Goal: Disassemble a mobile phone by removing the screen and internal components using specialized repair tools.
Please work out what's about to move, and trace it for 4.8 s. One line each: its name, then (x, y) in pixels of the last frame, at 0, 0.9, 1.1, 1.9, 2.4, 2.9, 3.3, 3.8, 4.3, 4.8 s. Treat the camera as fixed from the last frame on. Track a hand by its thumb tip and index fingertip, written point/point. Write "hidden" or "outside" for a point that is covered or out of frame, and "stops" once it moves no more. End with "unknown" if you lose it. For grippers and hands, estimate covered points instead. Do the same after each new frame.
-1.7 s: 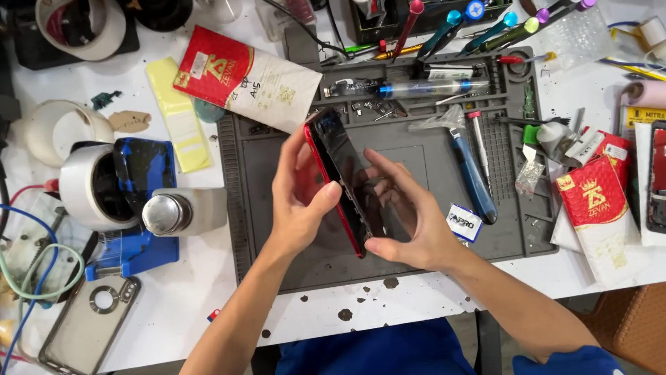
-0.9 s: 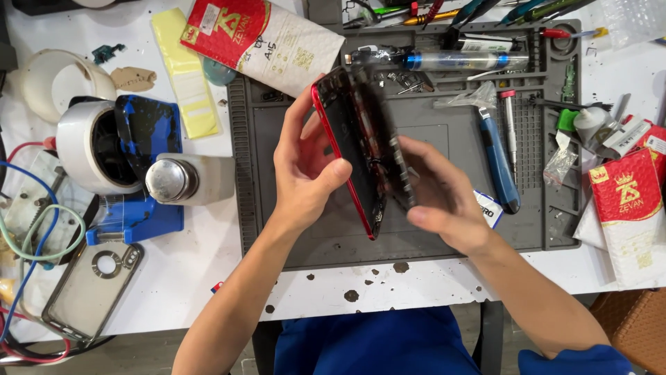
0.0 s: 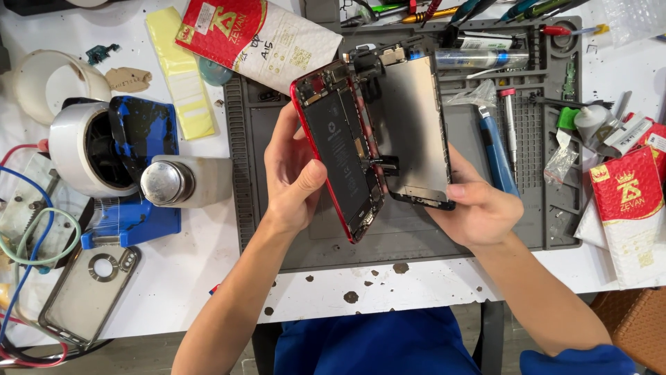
red smartphone with black screen: (370, 144) (363, 140) (366, 139) (405, 145) (368, 173) (381, 191) (381, 183) (402, 184) stops
red and white padded envelope with handwriting: (259, 44) (259, 44) (259, 44) (259, 44) (259, 44) (259, 44) (259, 44) (259, 44) (264, 35) (254, 11)
small white plastic piece: hidden hidden hidden hidden (332, 150) (336, 126) (337, 114) (339, 102) (380, 46) (380, 46)
left hand: (324, 163)/(321, 87) (315, 155)/(322, 95) (335, 167)/(329, 93) (332, 194)/(260, 86) (379, 257)/(367, 206) (348, 225)/(338, 141) (267, 179)/(319, 148) (328, 107)/(338, 107) (269, 121)/(292, 44) (264, 29)/(279, 5)
right hand: (451, 203)/(410, 147) (443, 175)/(405, 129) (446, 174)/(414, 132) (389, 190)/(400, 126) (382, 194)/(363, 159) (400, 210)/(382, 160) (408, 213)/(389, 159) (406, 209)/(384, 160) (403, 202)/(385, 152) (401, 206)/(382, 155)

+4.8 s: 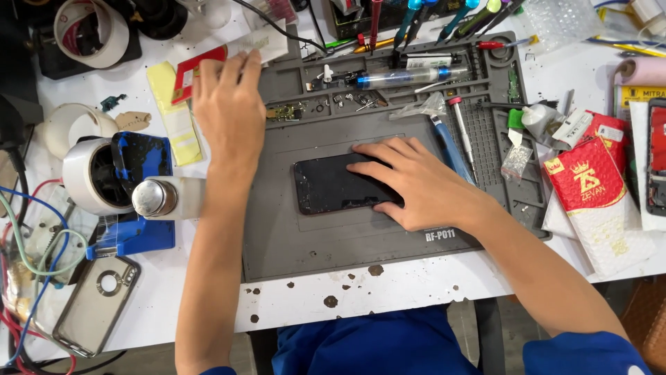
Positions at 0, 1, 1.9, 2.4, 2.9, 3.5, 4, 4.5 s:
red and white padded envelope with handwriting: (231, 59) (211, 51) stops
left hand: (245, 73)/(254, 53) (299, 97)/(290, 87) (302, 105)/(300, 82) (327, 126)/(307, 86) (359, 232)/(343, 165) (362, 220)/(340, 163) (355, 263)/(357, 235) (338, 68)/(351, 43)
right hand: (374, 211)/(351, 167) (379, 213)/(357, 161) (374, 217)/(354, 161) (375, 220)/(358, 166) (549, 338)/(514, 299) (424, 274)/(404, 266) (382, 309)/(377, 256) (416, 320)/(423, 324)

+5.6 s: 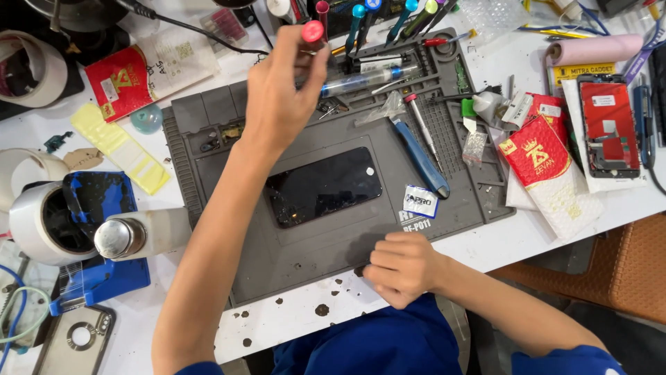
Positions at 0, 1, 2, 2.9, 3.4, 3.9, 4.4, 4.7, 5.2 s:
small white pry card with blue border: (420, 201) (420, 201) (416, 207) (343, 137) (326, 169) (306, 179) (312, 182) (314, 185) (316, 179)
red precision screwdriver: (310, 44) (322, 25) hidden hidden (328, 34) stops
left hand: (325, 53)/(317, 42) (333, 34)/(321, 32) (327, 47)/(332, 48) (320, 144)/(325, 140) (319, 179)/(324, 179) (296, 174)/(304, 169) (306, 174)/(310, 168) (302, 173)/(291, 160) (298, 171)/(276, 167)
right hand: (381, 266)/(387, 277) (370, 268)/(367, 276) (418, 218)/(418, 200) (350, 130)/(343, 121) (340, 177)/(339, 184) (351, 190)/(337, 193) (339, 178)/(342, 162) (339, 189)/(331, 171) (337, 180)/(331, 163)

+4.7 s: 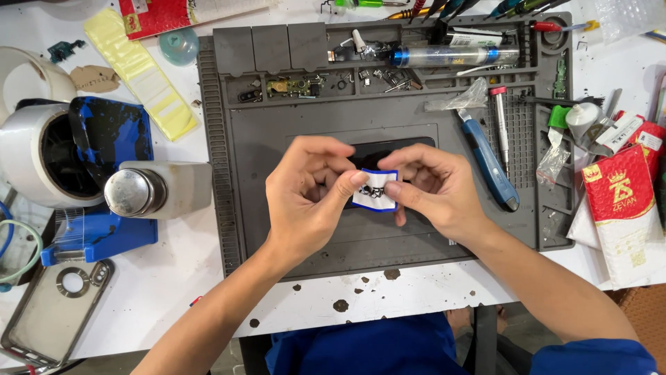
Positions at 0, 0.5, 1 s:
small white pry card with blue border: (375, 190) (374, 182) (345, 83)
left hand: (358, 169)/(347, 150) (351, 163)/(327, 154) (333, 74)/(330, 75)
right hand: (388, 191)/(383, 167) (390, 181)/(386, 159) (426, 125)/(417, 121)

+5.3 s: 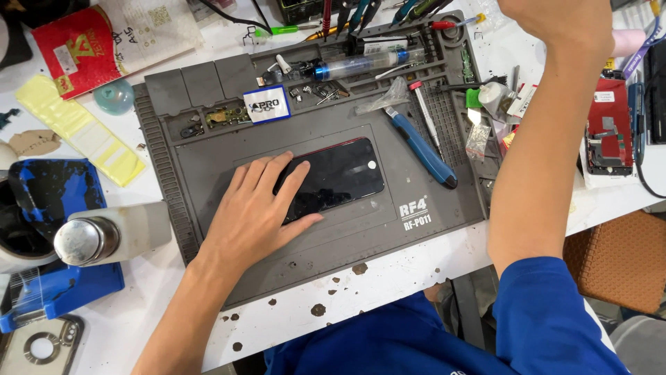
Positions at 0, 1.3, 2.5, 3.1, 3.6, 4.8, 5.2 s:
silver screwdriver with pink cap: (427, 115) (427, 115) (470, 88) (484, 85) stops

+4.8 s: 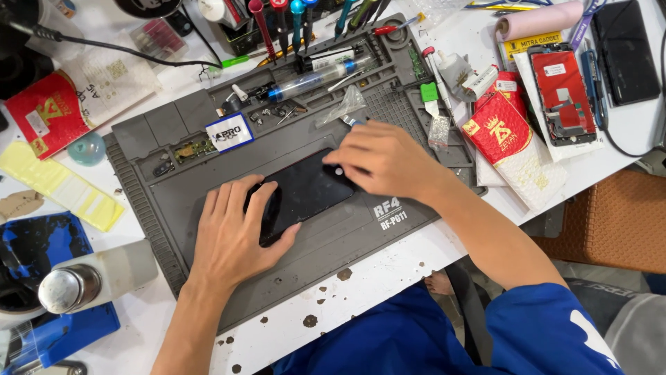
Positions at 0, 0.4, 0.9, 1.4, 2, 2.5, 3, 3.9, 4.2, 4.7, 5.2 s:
red smartphone with black screen: (302, 195) (301, 194) (301, 196) (300, 197) (275, 194) (266, 198) (276, 197) (300, 154) (300, 150) (299, 148) (304, 151)
left hand: (294, 223)/(275, 184) (292, 221)/(273, 185) (291, 223)/(274, 182) (293, 225)/(271, 178) (271, 215)/(246, 171) (246, 225)/(231, 174) (262, 217)/(245, 174) (270, 172)/(253, 140) (280, 181)/(254, 134) (283, 187)/(255, 133) (281, 172)/(257, 134)
right hand: (336, 156)/(327, 163) (312, 206)/(300, 177) (317, 215)/(296, 175) (315, 220)/(296, 171) (316, 207)/(300, 163) (316, 209)/(299, 168) (314, 201)/(296, 162) (318, 152)/(304, 109) (322, 156)/(300, 102) (322, 166)/(294, 110) (322, 148)/(300, 104)

